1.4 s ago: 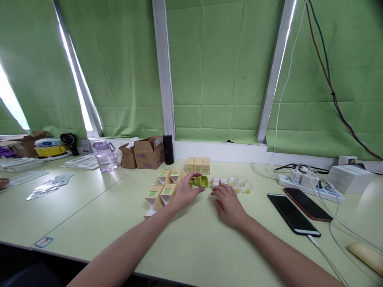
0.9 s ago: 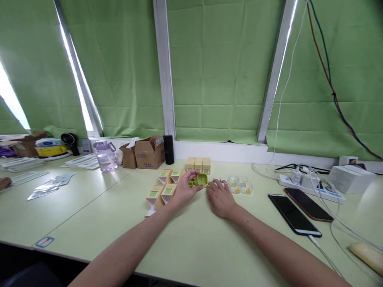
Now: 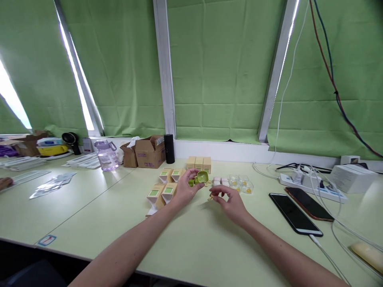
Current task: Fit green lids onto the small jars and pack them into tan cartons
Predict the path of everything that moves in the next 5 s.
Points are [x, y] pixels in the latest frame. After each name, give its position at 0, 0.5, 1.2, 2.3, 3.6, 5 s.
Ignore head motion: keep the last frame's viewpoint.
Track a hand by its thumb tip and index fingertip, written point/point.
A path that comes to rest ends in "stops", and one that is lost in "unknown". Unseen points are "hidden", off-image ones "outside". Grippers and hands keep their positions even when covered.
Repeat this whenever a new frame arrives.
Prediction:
green square lid: [203, 177] [206, 180] [209, 184] [213, 191] [214, 194] [217, 189]
small gold ring handle: [210, 199] [221, 180] [222, 183] [217, 191] hidden [212, 185]
left hand: [205, 183]/[200, 172] [208, 188]/[204, 176] [210, 191]/[207, 179] [213, 198]/[214, 185] [214, 201]/[216, 187] [214, 187]/[214, 189]
right hand: [214, 195]/[210, 192] [225, 179]/[222, 181] [223, 184]/[222, 181] [221, 192]/[217, 191] [220, 194]/[216, 194] [223, 195]/[218, 182]

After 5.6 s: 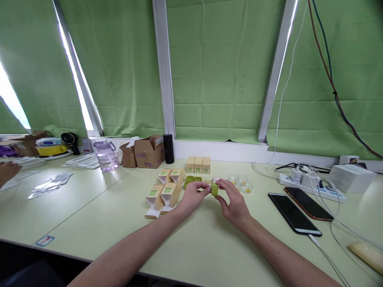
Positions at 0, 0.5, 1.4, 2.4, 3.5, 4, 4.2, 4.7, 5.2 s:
left hand: [212, 188]/[211, 191] [212, 188]/[211, 192] [213, 187]/[211, 192] [213, 186]/[210, 190] [213, 194]/[215, 181] stops

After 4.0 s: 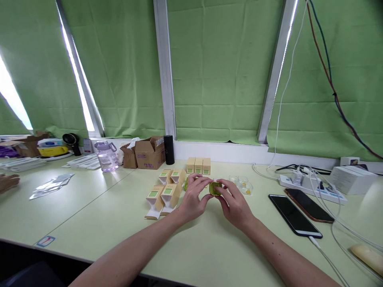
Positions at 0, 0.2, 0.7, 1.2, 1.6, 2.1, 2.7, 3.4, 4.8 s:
green square lid: [215, 188] [215, 188] [215, 188] [215, 188] [215, 187] [214, 186] [214, 190] [214, 193] [207, 182]
left hand: [211, 193]/[215, 182] [211, 193]/[214, 182] [211, 193]/[214, 182] [211, 193]/[214, 182] [212, 193]/[214, 181] [209, 188]/[210, 184] [208, 184]/[209, 194] [211, 198]/[220, 186] [210, 188]/[204, 176]
right hand: [220, 195]/[213, 188] [220, 195]/[212, 187] [220, 194]/[213, 189] [220, 194]/[213, 189] [220, 195]/[214, 185] [222, 196]/[217, 182] [219, 196]/[216, 183] [217, 194]/[215, 186] [229, 186]/[226, 183]

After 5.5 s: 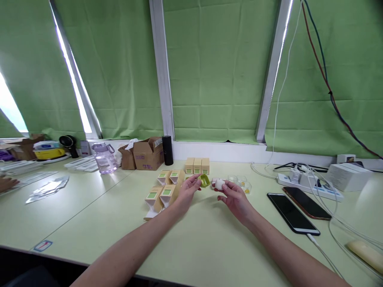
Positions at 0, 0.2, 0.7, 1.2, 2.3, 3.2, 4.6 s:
green square lid: [205, 181] [205, 182] [206, 184] [208, 186] [211, 189] [214, 188] [209, 188]
white inner cap: [219, 184] [218, 186] [222, 189] [217, 186] [216, 189] [218, 188] [214, 192]
left hand: [202, 180]/[203, 176] [202, 181]/[204, 176] [204, 182]/[205, 178] [208, 185]/[208, 181] [213, 193]/[210, 184] [213, 196]/[214, 180] [215, 191]/[216, 183]
right hand: [223, 185]/[219, 183] [221, 188]/[220, 182] [219, 189]/[219, 185] [217, 189]/[217, 184] [214, 190]/[213, 182] [217, 188]/[216, 184] [217, 196]/[210, 187]

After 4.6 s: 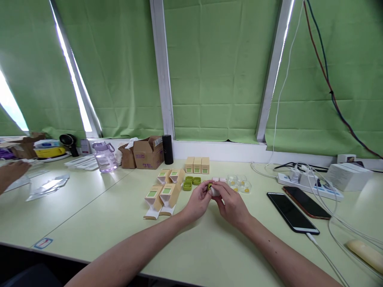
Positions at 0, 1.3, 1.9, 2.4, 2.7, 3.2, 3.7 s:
white inner cap: [214, 191] [214, 192] [215, 188] [217, 184] [218, 183] hidden hidden
left hand: [215, 190]/[216, 182] [219, 193]/[218, 184] [211, 185]/[212, 178] [204, 183]/[204, 176] [204, 190]/[210, 178] [208, 195]/[216, 185] [212, 194]/[213, 183]
right hand: [216, 195]/[210, 186] [217, 195]/[210, 187] [218, 194]/[216, 183] [218, 191]/[219, 181] [219, 187]/[218, 181] [220, 185]/[215, 191] [223, 182]/[216, 193]

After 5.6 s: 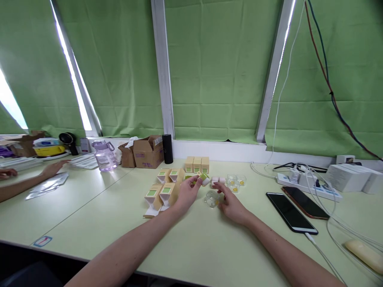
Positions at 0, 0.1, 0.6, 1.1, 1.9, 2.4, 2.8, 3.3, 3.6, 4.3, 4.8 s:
green square lid: hidden [203, 177] [199, 173] [200, 174] [201, 175] [204, 178] [206, 180] [209, 182] [209, 183] [211, 186] [211, 187]
white inner cap: hidden [206, 182] [202, 178] [203, 179] [203, 179] [206, 183] [208, 185] [210, 187] [211, 188] hidden hidden
small clear jar with yellow label: [211, 199] [211, 198] [216, 187] [222, 188] [215, 191] [213, 191] [214, 193] stops
right hand: [222, 206]/[214, 185] [220, 205]/[213, 185] [223, 190]/[219, 181] [225, 190]/[221, 178] [217, 195]/[218, 180] [217, 192]/[215, 183] [217, 197]/[215, 184] stops

